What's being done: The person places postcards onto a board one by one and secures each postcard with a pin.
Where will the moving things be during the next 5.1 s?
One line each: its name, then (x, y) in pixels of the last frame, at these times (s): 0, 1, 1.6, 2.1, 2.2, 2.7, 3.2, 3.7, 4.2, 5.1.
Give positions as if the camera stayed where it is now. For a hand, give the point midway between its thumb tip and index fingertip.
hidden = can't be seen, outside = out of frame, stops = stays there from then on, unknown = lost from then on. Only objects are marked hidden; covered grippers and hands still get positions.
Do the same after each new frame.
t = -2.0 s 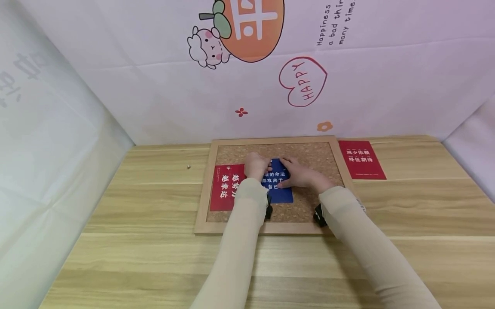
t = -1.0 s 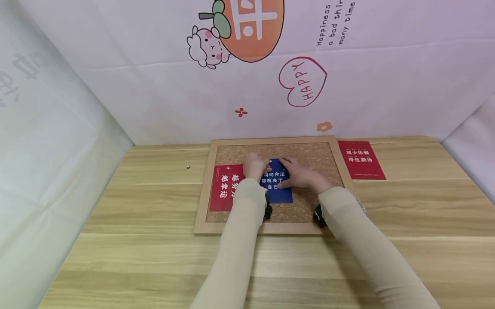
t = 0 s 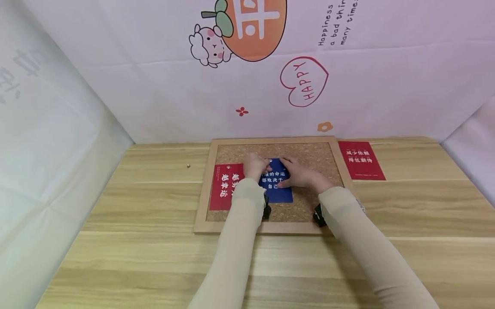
left hand: (274, 161) (274, 161) (274, 161) (275, 159) (273, 157) (249, 150) (227, 152) (220, 158) (221, 162) (221, 162)

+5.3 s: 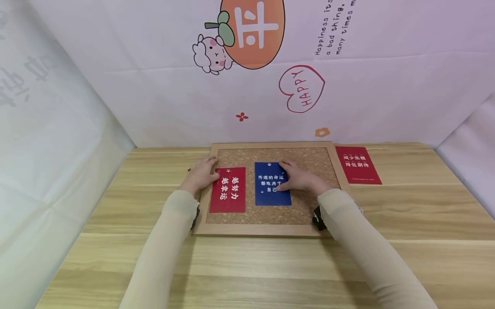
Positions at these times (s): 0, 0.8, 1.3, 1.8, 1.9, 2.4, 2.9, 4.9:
right hand: (282, 173) (302, 158) (338, 155) (365, 159) (367, 160) (371, 172) (371, 175) (378, 163)

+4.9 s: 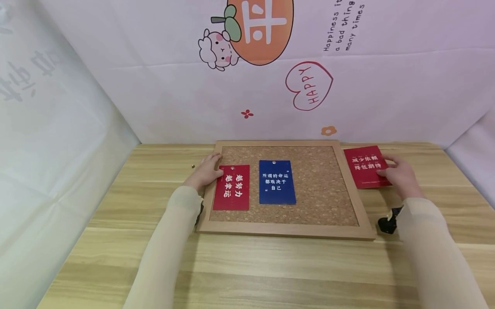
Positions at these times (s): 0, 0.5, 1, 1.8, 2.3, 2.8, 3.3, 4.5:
red postcard with white text: (368, 167) (372, 167) (363, 167) (348, 167) (334, 170) (328, 175) (326, 178) (323, 179)

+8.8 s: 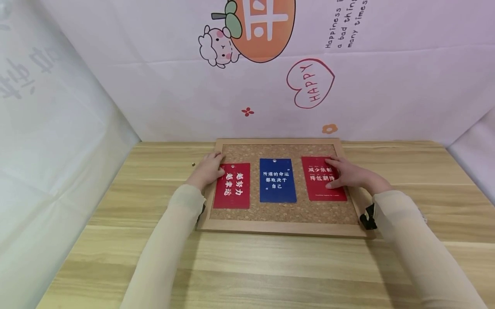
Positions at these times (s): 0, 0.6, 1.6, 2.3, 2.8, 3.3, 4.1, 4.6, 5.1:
left hand: (228, 161) (214, 153) (197, 159) (197, 164) (199, 165) (201, 166) (200, 164) (199, 161) (202, 156)

